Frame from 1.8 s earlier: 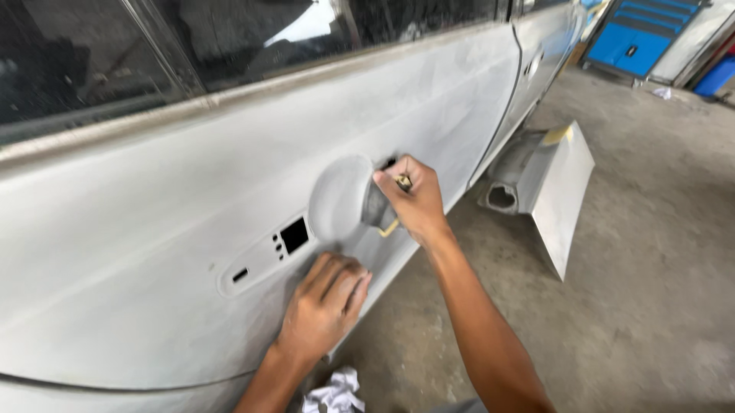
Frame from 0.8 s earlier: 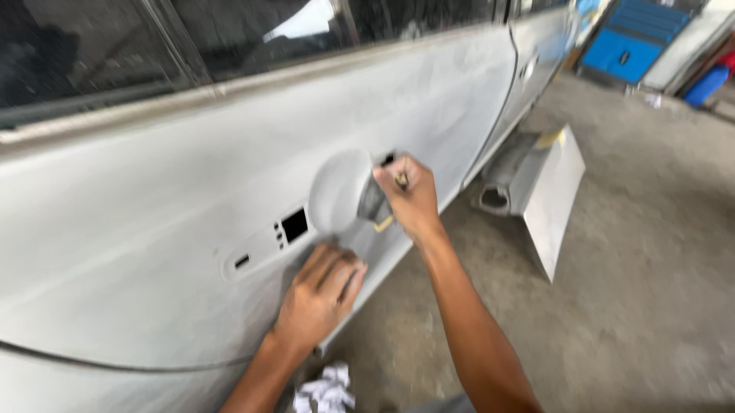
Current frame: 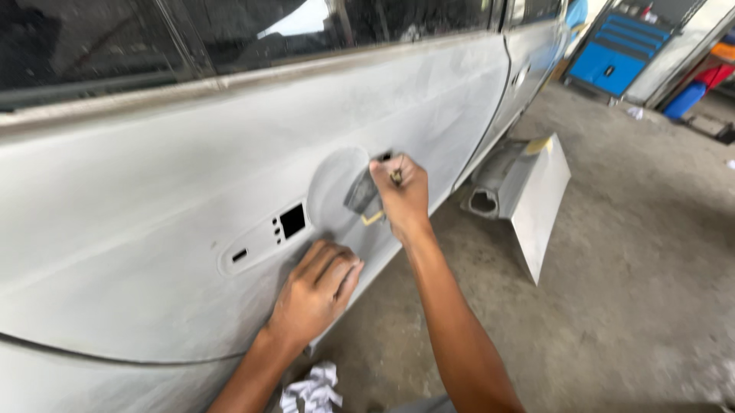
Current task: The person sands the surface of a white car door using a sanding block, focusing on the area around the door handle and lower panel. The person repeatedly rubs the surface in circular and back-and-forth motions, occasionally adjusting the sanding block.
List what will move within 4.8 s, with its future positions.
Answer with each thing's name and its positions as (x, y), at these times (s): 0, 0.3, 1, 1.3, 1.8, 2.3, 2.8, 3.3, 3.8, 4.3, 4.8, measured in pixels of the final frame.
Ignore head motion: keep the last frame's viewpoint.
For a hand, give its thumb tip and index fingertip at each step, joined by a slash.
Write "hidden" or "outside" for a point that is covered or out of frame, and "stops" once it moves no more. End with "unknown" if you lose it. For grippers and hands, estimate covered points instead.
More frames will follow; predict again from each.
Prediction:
yellow sanding block wrapped in grey sandpaper: (367, 195) (373, 192) (389, 183) (390, 176) (387, 182) (389, 185) (402, 178) (443, 171) (429, 168) (393, 161) (403, 155)
left hand: (357, 263)/(351, 264) (360, 264)/(354, 265) (370, 264)/(364, 263) (370, 264)/(364, 263) (371, 264)/(367, 262) (370, 266)/(367, 263) (369, 267)/(366, 262) (373, 267)/(370, 261) (369, 273)/(367, 264) (362, 279)/(366, 268) (361, 279)/(366, 269)
right hand: (377, 158)/(382, 169) (372, 161)/(377, 170) (397, 153)/(402, 166) (396, 153)/(400, 164) (394, 150)/(397, 162) (394, 151)/(395, 164) (392, 155)/(397, 168) (436, 143)/(433, 145) (413, 159)/(418, 152) (393, 175)/(393, 158) (399, 169)/(407, 154)

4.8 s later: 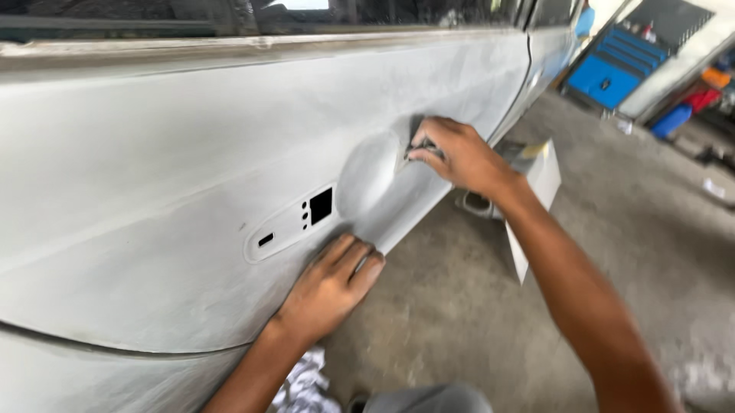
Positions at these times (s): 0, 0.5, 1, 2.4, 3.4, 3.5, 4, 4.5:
yellow sanding block wrapped in grey sandpaper: (418, 147) (413, 157) (396, 165) (451, 165) (318, 263) (306, 250) (346, 282) (326, 204)
left hand: (367, 272)/(373, 262) (366, 276)/(374, 265) (364, 270)/(375, 257) (372, 269)/(380, 258) (331, 279)/(342, 275) (330, 265)/(321, 260) (334, 288)/(340, 247) (317, 220)/(348, 188)
right hand: (412, 162)/(421, 147) (407, 170)/(419, 158) (388, 181)/(405, 167) (442, 166)/(450, 155) (364, 309)/(348, 301) (356, 313)/(342, 308) (358, 329)/(343, 305) (351, 314)/(341, 310)

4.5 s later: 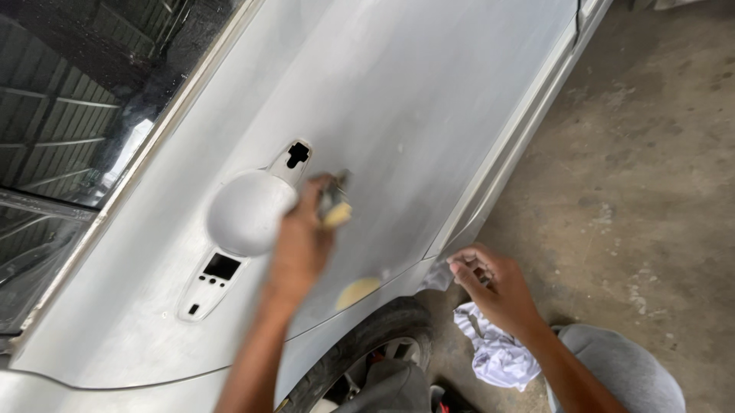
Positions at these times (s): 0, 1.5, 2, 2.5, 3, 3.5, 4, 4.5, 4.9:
yellow sanding block wrapped in grey sandpaper: (333, 203) (275, 176) (289, 175) (289, 184) (294, 190) hidden hidden hidden hidden
left hand: (339, 217)/(340, 180) (270, 183)/(272, 163) (288, 175)/(284, 166) (282, 175)/(286, 171) (294, 178)/(293, 176) (298, 175)/(300, 168) (296, 175)/(296, 173) (303, 171)/(306, 162) (314, 175)/(314, 170)
right hand: (455, 266)/(451, 262) (442, 294)/(443, 288) (442, 300)/(444, 293) (436, 305)/(438, 294) (427, 315)/(429, 303) (428, 309)/(427, 297) (425, 316)/(425, 302) (435, 312)/(435, 301) (434, 311)/(432, 299)

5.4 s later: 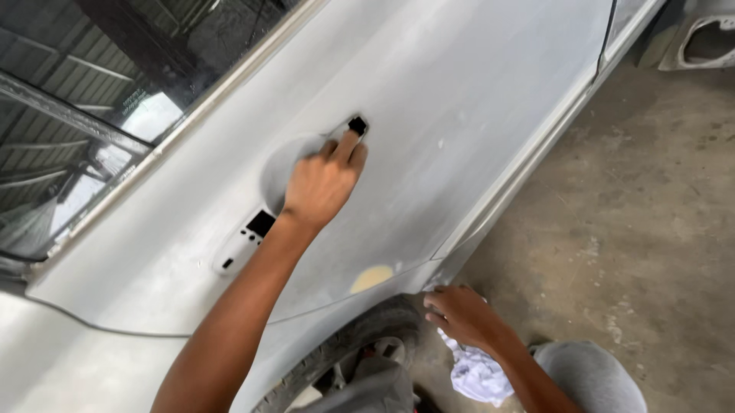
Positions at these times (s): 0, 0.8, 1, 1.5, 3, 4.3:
left hand: (342, 157)/(347, 153) (335, 156)/(342, 147) (337, 153)/(340, 146) (333, 156)/(337, 153) (323, 139)/(326, 141) (412, 277)/(409, 250)
right hand: (423, 319)/(426, 310) (419, 321)/(422, 313) (421, 321)/(425, 312) (420, 324)/(422, 313) (412, 337)/(414, 323) (408, 284)/(406, 256)

